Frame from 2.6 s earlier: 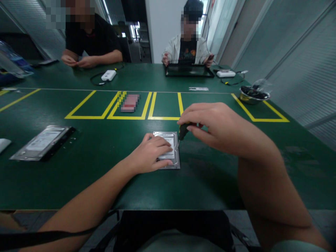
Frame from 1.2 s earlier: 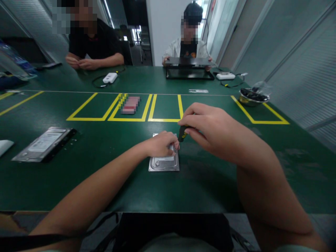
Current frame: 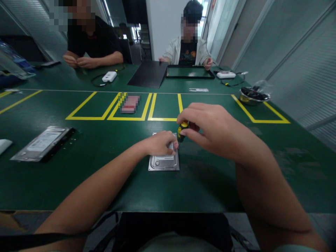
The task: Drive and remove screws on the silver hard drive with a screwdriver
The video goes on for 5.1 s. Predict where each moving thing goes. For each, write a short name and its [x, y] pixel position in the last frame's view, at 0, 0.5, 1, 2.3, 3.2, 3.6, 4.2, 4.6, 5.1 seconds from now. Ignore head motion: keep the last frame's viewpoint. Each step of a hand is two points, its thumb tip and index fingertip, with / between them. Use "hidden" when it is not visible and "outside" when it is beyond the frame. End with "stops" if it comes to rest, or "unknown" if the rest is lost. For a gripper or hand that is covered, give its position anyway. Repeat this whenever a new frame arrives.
black and yellow screwdriver: [181, 136] [180, 136] [179, 135] [180, 135] [182, 136] [182, 136] [183, 136] [199, 127] [194, 136]
right hand: [186, 129]/[182, 129] [186, 129]/[179, 128] [189, 126]/[178, 125] [187, 124]/[178, 124] [182, 128]/[186, 126] [182, 130]/[184, 127] [185, 133]/[185, 128] [197, 128]/[201, 121] [195, 139]/[199, 138]

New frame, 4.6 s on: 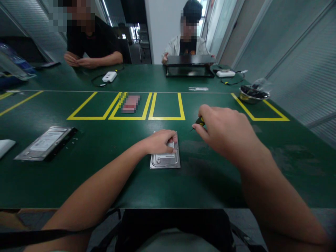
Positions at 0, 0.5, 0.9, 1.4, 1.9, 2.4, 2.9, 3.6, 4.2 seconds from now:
black and yellow screwdriver: [198, 124] [194, 134] [196, 138] [196, 136] [195, 135] [200, 142] stops
silver hard drive: [165, 150] [165, 150] [165, 150] [165, 149] [165, 149] [164, 148] [164, 148] [165, 143] [166, 143]
left hand: [174, 152]/[175, 143] [174, 151]/[175, 144] [174, 151]/[175, 144] [172, 146]/[171, 144] [146, 137]/[143, 139] [148, 143]/[147, 144] [147, 141]/[145, 141] [147, 141]/[145, 142] [117, 133]/[118, 135]
right hand: [197, 126]/[201, 119] [195, 136]/[199, 136] [199, 143]/[200, 142] [200, 141]/[199, 139] [194, 143]/[194, 141] [160, 173]/[159, 156] [160, 170]/[159, 158] [163, 162]/[160, 152] [167, 161]/[161, 152]

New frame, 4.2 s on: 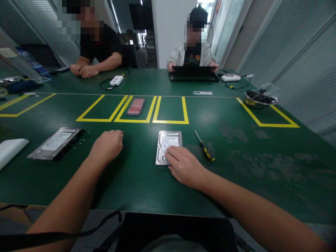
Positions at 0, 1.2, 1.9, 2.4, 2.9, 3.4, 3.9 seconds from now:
left hand: [123, 136]/[123, 137] [85, 142]/[85, 147] [115, 133]/[113, 133] [156, 142]/[159, 142] [150, 155]/[151, 155] [155, 155]/[155, 156] [153, 161]/[154, 162]

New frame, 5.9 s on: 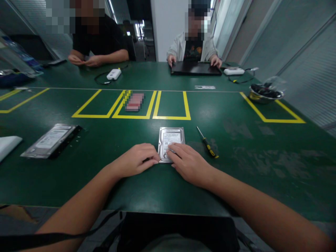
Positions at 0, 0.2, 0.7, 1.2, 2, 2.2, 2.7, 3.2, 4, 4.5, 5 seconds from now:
black and yellow screwdriver: [208, 144] [208, 144] [201, 132] [203, 139] [218, 123] [210, 121] [165, 137] [162, 140] [161, 141] [162, 141] [160, 145]
right hand: [173, 164]/[167, 153] [176, 162]/[169, 152] [201, 141]/[203, 140] [208, 145]/[207, 141] [223, 112]/[227, 105] [221, 101]/[217, 101] [168, 131]/[163, 110] [163, 140]/[159, 127] [162, 141]/[157, 129] [163, 141]/[160, 129] [158, 147]/[158, 135]

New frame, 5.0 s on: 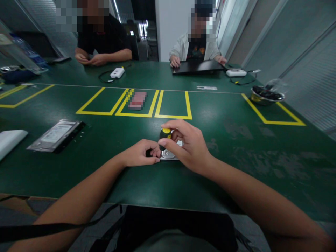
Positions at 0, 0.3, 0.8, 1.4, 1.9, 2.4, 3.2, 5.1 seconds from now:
black and yellow screwdriver: [164, 139] [159, 141] [158, 142] [158, 142] [157, 144] stops
right hand: [162, 142]/[162, 130] [160, 144]/[152, 133] [158, 143]/[151, 133] [159, 143]/[151, 135] [162, 142]/[149, 137] [161, 142]/[151, 137] [162, 144]/[151, 139] [162, 145]/[153, 140]

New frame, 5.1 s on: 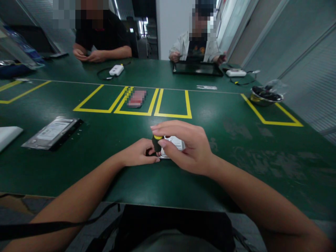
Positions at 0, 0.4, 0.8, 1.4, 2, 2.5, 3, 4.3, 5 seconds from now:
right hand: [163, 143]/[153, 138] [163, 143]/[153, 137] [162, 143]/[154, 136] [164, 141]/[154, 138] [161, 144]/[156, 139] [159, 147]/[157, 140] [157, 148]/[161, 141] [161, 141]/[156, 134] [160, 144]/[155, 135]

